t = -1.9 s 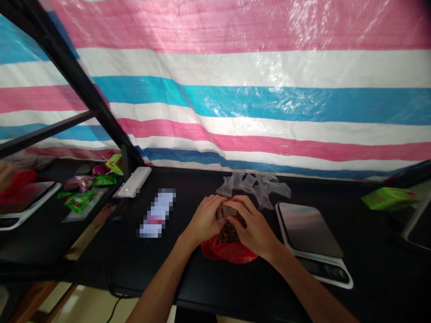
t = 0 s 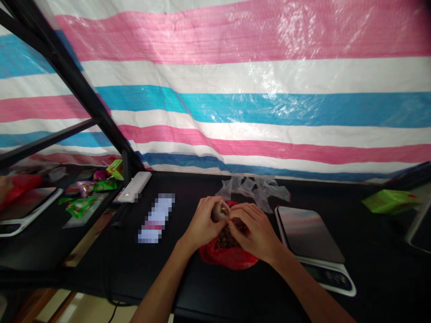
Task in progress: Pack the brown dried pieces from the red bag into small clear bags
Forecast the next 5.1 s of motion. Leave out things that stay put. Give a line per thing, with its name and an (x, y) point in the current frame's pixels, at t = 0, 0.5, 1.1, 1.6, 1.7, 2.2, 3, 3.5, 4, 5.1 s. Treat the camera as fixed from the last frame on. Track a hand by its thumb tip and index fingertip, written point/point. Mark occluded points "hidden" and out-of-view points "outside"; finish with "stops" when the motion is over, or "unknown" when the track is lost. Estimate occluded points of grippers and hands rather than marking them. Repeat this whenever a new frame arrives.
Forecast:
small clear zip bag: (220, 212) (221, 220) (221, 222) (221, 223) (224, 224) (316, 243) (317, 239) (317, 233) (265, 233) (305, 230)
left hand: (222, 220)/(226, 204) (218, 223)/(228, 218) (221, 225)/(226, 221) (233, 233)/(235, 215) (236, 235)/(236, 212) (208, 201)/(213, 197) (199, 204)/(201, 199) (199, 203)/(201, 199) (197, 202)/(200, 200) (188, 200)/(192, 199)
right hand: (231, 222)/(228, 221) (252, 206)/(246, 202) (246, 211)/(239, 207) (232, 223)/(226, 218) (236, 218)/(232, 218) (302, 213)/(294, 208) (330, 224)/(313, 211) (313, 239)/(309, 213) (268, 236)/(253, 219) (308, 239)/(300, 213)

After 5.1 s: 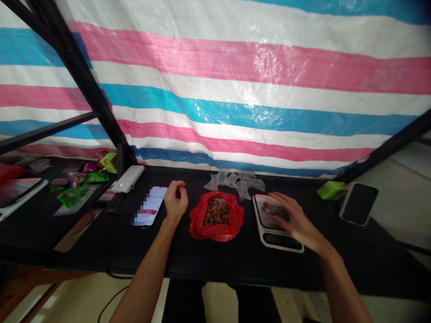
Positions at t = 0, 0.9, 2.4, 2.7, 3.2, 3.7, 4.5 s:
small clear zip bag: (272, 208) (277, 210) (246, 208) (273, 206) (277, 212) (277, 212) (265, 206)
right hand: (274, 214)/(270, 196) (281, 216)/(281, 198) (245, 211)/(243, 189) (272, 211)/(268, 190) (294, 223)/(294, 201) (294, 216)/(294, 199) (262, 208)/(259, 199)

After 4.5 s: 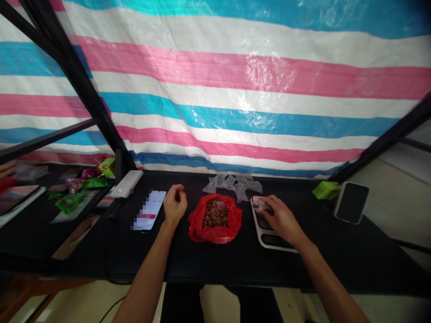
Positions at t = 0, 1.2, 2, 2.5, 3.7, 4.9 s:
small clear zip bag: (261, 206) (229, 211) (276, 212) (276, 212) (242, 212) (269, 208)
right hand: (259, 208)/(256, 200) (233, 216)/(224, 203) (293, 206)/(294, 186) (287, 210)/(284, 193) (243, 217)/(234, 207) (269, 209)/(262, 196)

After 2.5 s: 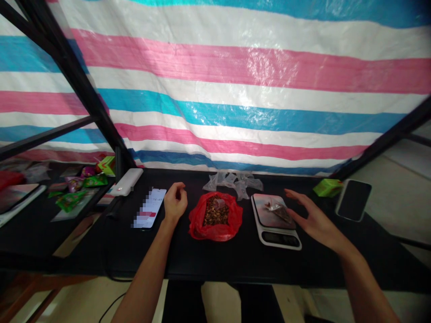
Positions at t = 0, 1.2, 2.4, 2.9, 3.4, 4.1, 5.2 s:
small clear zip bag: (278, 211) (243, 210) (270, 206) (276, 211) (276, 211) (238, 185) (210, 188)
left hand: (182, 189)/(185, 187) (182, 189)/(184, 186) (181, 189)/(184, 186) (182, 189)/(184, 187) (182, 190)/(185, 187) (196, 190)/(197, 190) (205, 191)/(206, 186)
right hand: (288, 208)/(286, 191) (244, 215)/(235, 206) (270, 208)/(263, 194) (288, 213)/(279, 192) (285, 214)/(279, 192) (239, 185)/(240, 172) (219, 186)/(217, 187)

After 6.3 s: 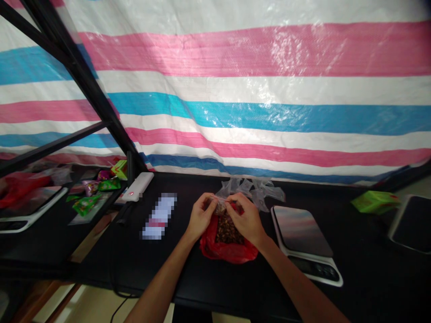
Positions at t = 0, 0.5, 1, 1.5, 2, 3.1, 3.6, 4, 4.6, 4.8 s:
small clear zip bag: (220, 205) (222, 206) (225, 207) (207, 195) hidden (203, 191) stops
left hand: (218, 200)/(217, 199) (221, 203)/(222, 202) (222, 204)/(224, 204) (200, 190)/(203, 191) (209, 196)/(214, 191) (226, 197)/(227, 191) (227, 199)/(228, 194) (223, 192)/(223, 192) (228, 204)/(232, 187) (223, 200)/(225, 184)
right hand: (228, 202)/(226, 203) (228, 203)/(227, 205) (227, 204)/(225, 205) (244, 193)/(240, 187) (240, 199)/(236, 200) (241, 202)/(230, 193) (237, 198)/(235, 195) (242, 193)/(239, 192) (233, 203)/(232, 202) (233, 209)/(230, 197)

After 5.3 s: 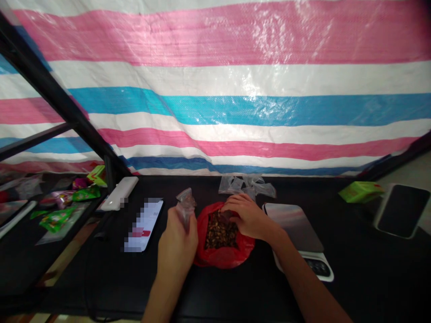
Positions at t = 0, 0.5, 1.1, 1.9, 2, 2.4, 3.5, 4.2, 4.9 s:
small clear zip bag: (185, 214) (217, 265) (202, 259) (191, 231) (200, 208) (210, 209) (201, 219) (194, 208) (191, 206)
small clear scoop cup: (227, 215) (225, 226) (218, 225) (220, 214) (223, 202) (222, 207) (220, 218) (218, 219) (214, 217)
left hand: (197, 219)/(191, 218) (225, 255)/(207, 250) (213, 251)/(202, 248) (199, 234)/(192, 221) (209, 218)/(206, 199) (217, 214)/(216, 203) (208, 220)/(203, 217) (204, 209)/(201, 204) (201, 205)/(196, 197)
right hand: (234, 219)/(223, 216) (231, 229)/(221, 227) (222, 230)/(215, 223) (226, 218)/(219, 210) (228, 210)/(223, 199) (224, 213)/(217, 204) (225, 223)/(220, 219) (221, 226)/(214, 219) (218, 224)/(212, 214)

